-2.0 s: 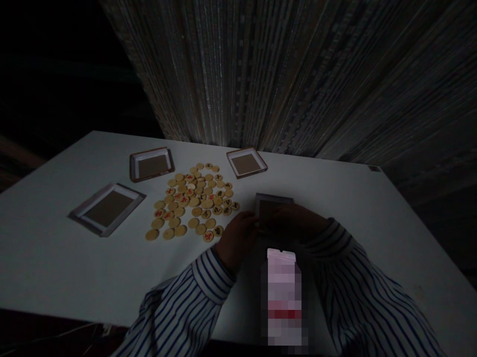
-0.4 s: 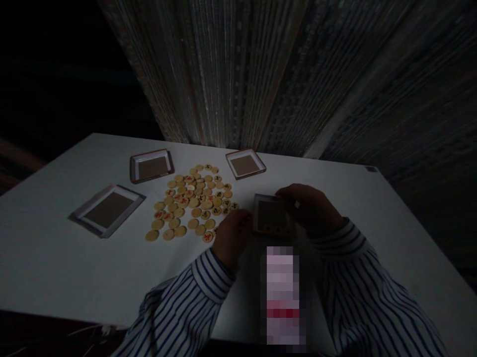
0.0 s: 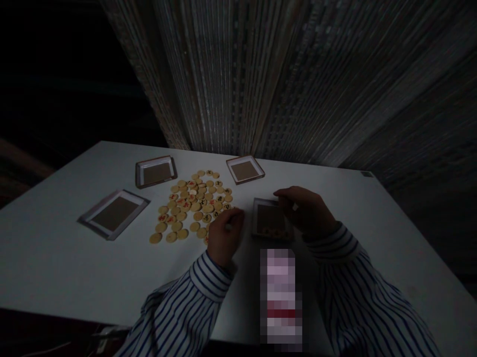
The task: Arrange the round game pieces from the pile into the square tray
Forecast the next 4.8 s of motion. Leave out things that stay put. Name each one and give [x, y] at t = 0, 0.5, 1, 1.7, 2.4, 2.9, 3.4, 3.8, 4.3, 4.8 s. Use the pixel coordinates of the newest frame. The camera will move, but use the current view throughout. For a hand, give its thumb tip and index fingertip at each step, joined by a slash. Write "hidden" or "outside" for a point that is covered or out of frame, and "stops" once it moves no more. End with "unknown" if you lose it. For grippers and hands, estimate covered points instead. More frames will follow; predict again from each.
round wooden piece with black character: hidden hidden hidden hidden hidden hidden [201, 202] [203, 207] [204, 208] [211, 212]
left hand: [241, 216]/[242, 213] [213, 195]/[213, 194] [180, 186]/[185, 185] [176, 204]/[183, 202] [165, 194]/[169, 189] [168, 198]/[173, 192] [173, 202]/[178, 196] [176, 205]/[182, 199] [179, 206]/[184, 200] [180, 206]/[186, 200]
right hand: [282, 199]/[272, 197] [276, 202]/[267, 199] [267, 206]/[261, 201] [220, 229]/[219, 225] [215, 208]/[219, 207] [207, 215]/[204, 211] [209, 211]/[201, 206] [205, 210]/[199, 204] [206, 213]/[202, 206] [214, 217]/[208, 208]

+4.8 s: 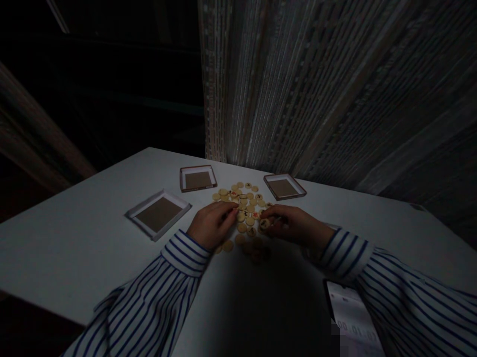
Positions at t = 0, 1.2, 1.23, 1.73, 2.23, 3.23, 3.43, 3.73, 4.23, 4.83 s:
round wooden piece with black character: [265, 224] [272, 233] [272, 233] hidden hidden hidden hidden hidden hidden hidden
round wooden piece with black character: hidden hidden hidden hidden hidden [239, 209] [238, 206] [236, 201] [231, 198] [240, 211]
left hand: [237, 213]/[239, 207] [237, 214]/[239, 209] [237, 214]/[239, 209] [235, 214]/[239, 208] [240, 220]/[246, 215] [236, 213]/[242, 207] [234, 209]/[239, 201] [232, 200]/[234, 194] [230, 195]/[232, 192] [240, 207]/[239, 206]
right hand: [268, 230]/[260, 220] [281, 247]/[268, 238] [280, 246]/[268, 238] [281, 248]/[273, 242] [279, 246]/[272, 240] [280, 245]/[266, 235] [279, 245]/[266, 234] [277, 241]/[264, 232] [273, 235]/[262, 232] [255, 217]/[251, 216]

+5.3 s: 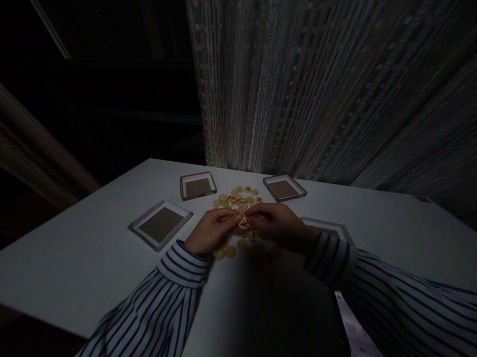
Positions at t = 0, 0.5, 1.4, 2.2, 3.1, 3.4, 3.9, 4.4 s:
round wooden piece with black character: [244, 223] [245, 217] [245, 221] [255, 228] [309, 236] [324, 230] [325, 230] [327, 233]
left hand: [245, 217]/[244, 220] [243, 217]/[241, 212] [248, 227]/[244, 218] [255, 226]/[255, 223] [310, 239]/[300, 230] [324, 231]/[316, 224] [325, 231]/[319, 225] [307, 242]/[309, 235]
right hand: [248, 221]/[243, 219] [251, 220]/[243, 212] [250, 225]/[240, 221] [261, 231]/[246, 224] [316, 247]/[302, 232] [330, 240]/[316, 224] [328, 236]/[315, 226] [333, 238]/[322, 228]

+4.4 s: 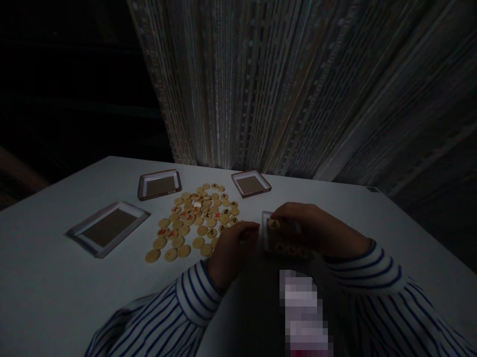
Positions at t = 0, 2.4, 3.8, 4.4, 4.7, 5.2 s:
round wooden piece with black character: [274, 225] hidden hidden [272, 249] stops
left hand: [257, 235]/[261, 229] [262, 252]/[272, 239] [263, 251]/[272, 241] [253, 236]/[256, 228] [244, 223]/[245, 222] [213, 208]/[213, 207]

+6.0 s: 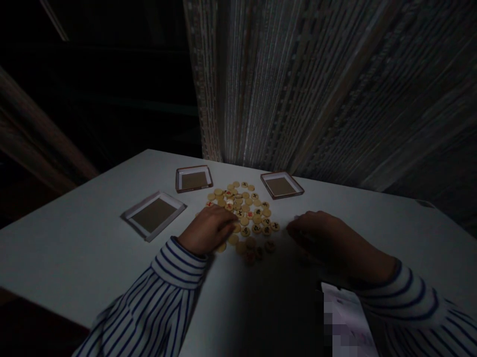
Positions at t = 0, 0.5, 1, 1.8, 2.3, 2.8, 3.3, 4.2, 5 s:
round wooden piece with red character: hidden hidden [236, 227] [235, 211] [233, 205] [234, 211] [234, 209] [232, 218] [226, 226]
left hand: [232, 225]/[239, 221] [236, 229]/[241, 226] [236, 230]/[241, 228] [235, 215]/[236, 207] [232, 206]/[236, 200] [233, 207]/[237, 203] [233, 208]/[237, 203] [214, 196]/[217, 195] [204, 203]/[206, 197]
right hand: [299, 233]/[295, 241] [285, 233]/[278, 237] [280, 233]/[278, 237] [274, 236]/[274, 239] [272, 238]/[271, 240] [254, 221]/[253, 220] [239, 217]/[236, 213] [235, 222]/[233, 215] [227, 228]/[230, 227]

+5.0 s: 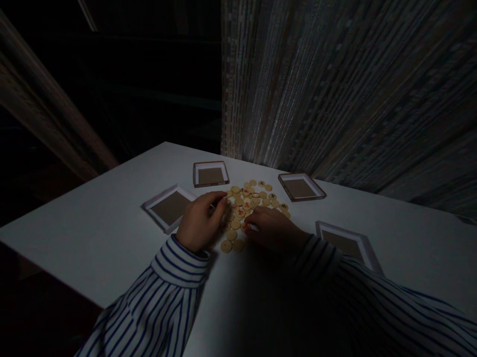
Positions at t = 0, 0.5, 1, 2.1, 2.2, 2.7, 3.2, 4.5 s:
left hand: [227, 201]/[228, 195] [228, 205]/[229, 200] [231, 208]/[234, 203] [235, 212]/[238, 206] [238, 217]/[241, 208] [250, 231]/[250, 215] [251, 230]/[252, 217] [248, 221]/[250, 217]
right hand: [246, 228]/[248, 228] [256, 229]/[254, 228] [250, 243]/[257, 240] [252, 232]/[249, 229] [253, 230]/[250, 226] [257, 221]/[251, 226] [254, 222]/[250, 222] [256, 230]/[252, 216]

